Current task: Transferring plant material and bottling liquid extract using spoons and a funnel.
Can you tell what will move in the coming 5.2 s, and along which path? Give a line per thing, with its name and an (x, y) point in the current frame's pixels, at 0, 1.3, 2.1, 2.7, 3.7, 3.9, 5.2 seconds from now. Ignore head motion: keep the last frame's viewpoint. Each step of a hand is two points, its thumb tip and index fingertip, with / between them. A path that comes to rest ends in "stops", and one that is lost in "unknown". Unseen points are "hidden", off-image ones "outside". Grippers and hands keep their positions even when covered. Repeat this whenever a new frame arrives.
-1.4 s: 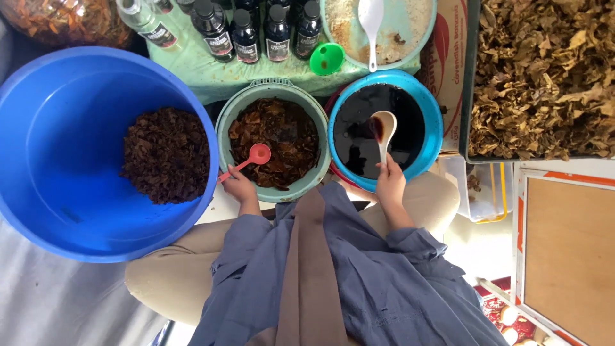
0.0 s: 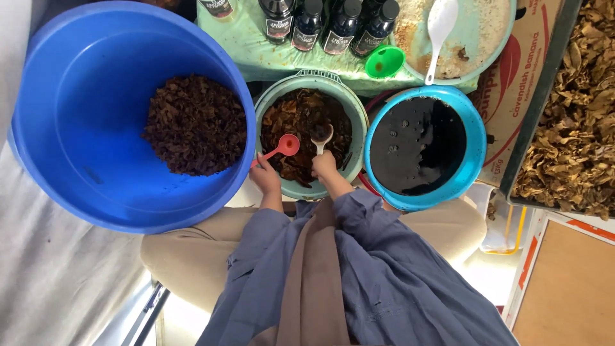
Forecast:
white plastic ladle: (321, 139) (364, 151) (409, 147) (311, 161) (317, 144) (318, 142) (409, 155)
right hand: (317, 157)/(322, 154) (371, 177)/(364, 170) (401, 188)/(410, 163) (324, 170)/(325, 174) (322, 155)/(324, 152) (326, 155)/(325, 153) (409, 187)/(410, 172)

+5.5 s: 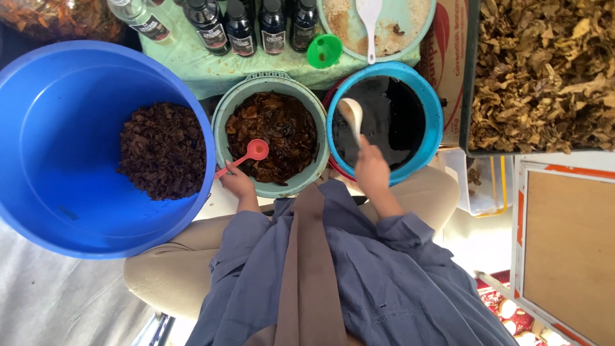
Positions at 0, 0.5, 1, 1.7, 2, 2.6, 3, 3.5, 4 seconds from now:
white plastic ladle: (354, 119) (291, 141) (288, 140) (290, 136) (301, 139) (371, 134) (342, 124) (289, 139) (289, 139)
right hand: (361, 156)/(362, 136) (294, 154)/(300, 149) (291, 154)/(295, 150) (298, 153)/(299, 151) (315, 160)/(313, 154) (370, 161)/(372, 151) (348, 158)/(346, 144) (296, 153)/(295, 151) (291, 153)/(296, 148)

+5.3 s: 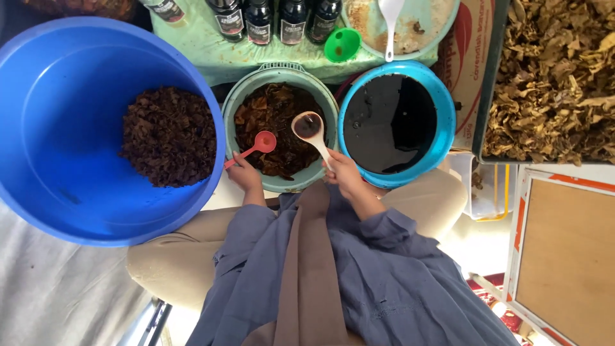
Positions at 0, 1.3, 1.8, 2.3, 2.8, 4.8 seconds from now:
white plastic ladle: (313, 135) (307, 137) (278, 114) (277, 112) (297, 128) (297, 146)
left hand: (234, 153)/(228, 154) (233, 154)/(225, 153) (237, 154)/(232, 156) (236, 153)/(232, 154) (236, 153)/(229, 153) (269, 177)/(266, 169)
right hand: (331, 159)/(326, 150) (320, 153)/(317, 147) (282, 129)/(285, 125) (281, 123)/(283, 120) (313, 145)/(309, 139) (301, 158)/(297, 143)

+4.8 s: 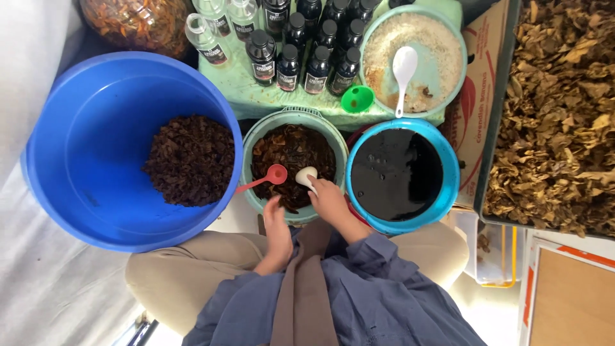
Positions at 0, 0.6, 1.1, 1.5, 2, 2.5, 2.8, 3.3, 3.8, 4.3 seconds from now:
green plastic funnel: (357, 99) (357, 99) (357, 99) (357, 99) (352, 93) (319, 157) (323, 162) (341, 162) (330, 168) (301, 155)
clear plastic bottle with black label: (207, 43) (207, 43) (201, 34) (176, 43) (239, 183) (248, 179) (263, 181) (295, 166) (307, 175) hidden
left hand: (276, 206)/(276, 198) (223, 50)/(178, 26) (217, 41)/(191, 31) (197, 53)/(153, 31) (254, 189)/(223, 169) (268, 189)/(227, 170) (278, 193)/(240, 174) (311, 175)/(281, 146) (326, 181)/(304, 149) (314, 171)/(288, 141)
right hand: (309, 192)/(308, 177) (306, 224)/(304, 199) (318, 218)/(319, 193) (339, 192)/(343, 170) (332, 108)/(371, 78) (301, 169)/(331, 142) (303, 181)/(330, 148) (327, 198)/(346, 125) (328, 202)/(319, 134) (360, 155)/(362, 152)

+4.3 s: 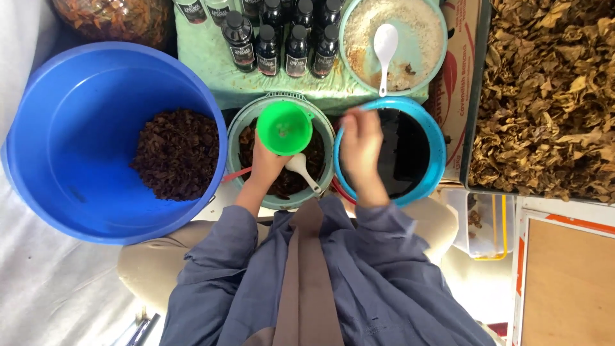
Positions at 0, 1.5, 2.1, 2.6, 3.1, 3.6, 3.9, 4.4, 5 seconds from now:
white plastic ladle: (301, 169) (365, 142) (364, 153) (385, 155) (387, 155) (391, 154) (392, 154) (397, 147) (418, 133)
green plastic funnel: (284, 128) (284, 133) (300, 131) (320, 127) (318, 129) (326, 134) (325, 150) (327, 139) (340, 126)
clear plastic bottle with black label: hidden hidden hidden hidden hidden (309, 154) (312, 151) (316, 148) (320, 144)
left hand: (298, 144)/(271, 115) (295, 149)/(276, 127) (307, 143)/(300, 134) (321, 140)/(310, 118) (322, 143)/(308, 119) (327, 155)/(313, 127) (329, 162)/(322, 140) (329, 149)/(321, 141) (333, 152)/(322, 119)
right hand: (340, 122)/(342, 119) (372, 172)/(374, 160) (381, 174)/(374, 170) (404, 179)/(394, 172) (407, 180)/(395, 173) (412, 181)/(399, 173) (412, 180)/(399, 173) (418, 175)/(404, 170) (449, 161)/(430, 154)

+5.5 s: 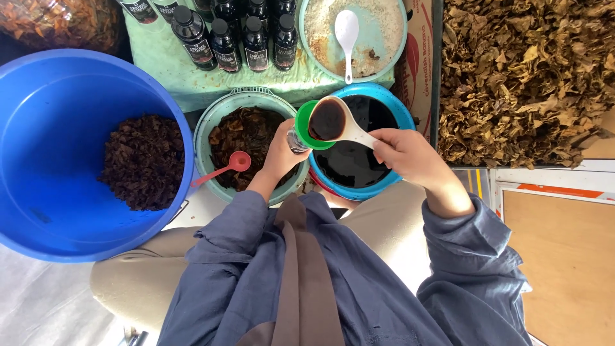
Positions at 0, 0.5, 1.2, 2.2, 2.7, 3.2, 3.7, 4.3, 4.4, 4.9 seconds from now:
white plastic ladle: (341, 127) (330, 121) (330, 108) (319, 112) (360, 127) (333, 156) (371, 145) stops
green plastic funnel: (307, 125) (309, 125) (310, 114) (301, 118) (298, 121) (291, 122) (290, 119) (290, 123) stops
clear plastic bottle with black label: (297, 142) (300, 145) (300, 140) (291, 146) (287, 149) (284, 152) stops
left hand: (312, 150)/(297, 119) (316, 151)/(304, 115) (313, 152)/(296, 113) (306, 148)/(289, 114) (303, 149)/(282, 118) (301, 149)/(276, 117) stops
right hand: (380, 140)/(367, 147) (367, 136)/(357, 127) (367, 127)/(358, 115) (363, 138)/(348, 127) (373, 153)/(368, 148) (345, 168)/(342, 167) (390, 164)/(383, 160) (396, 165)/(388, 164) stops

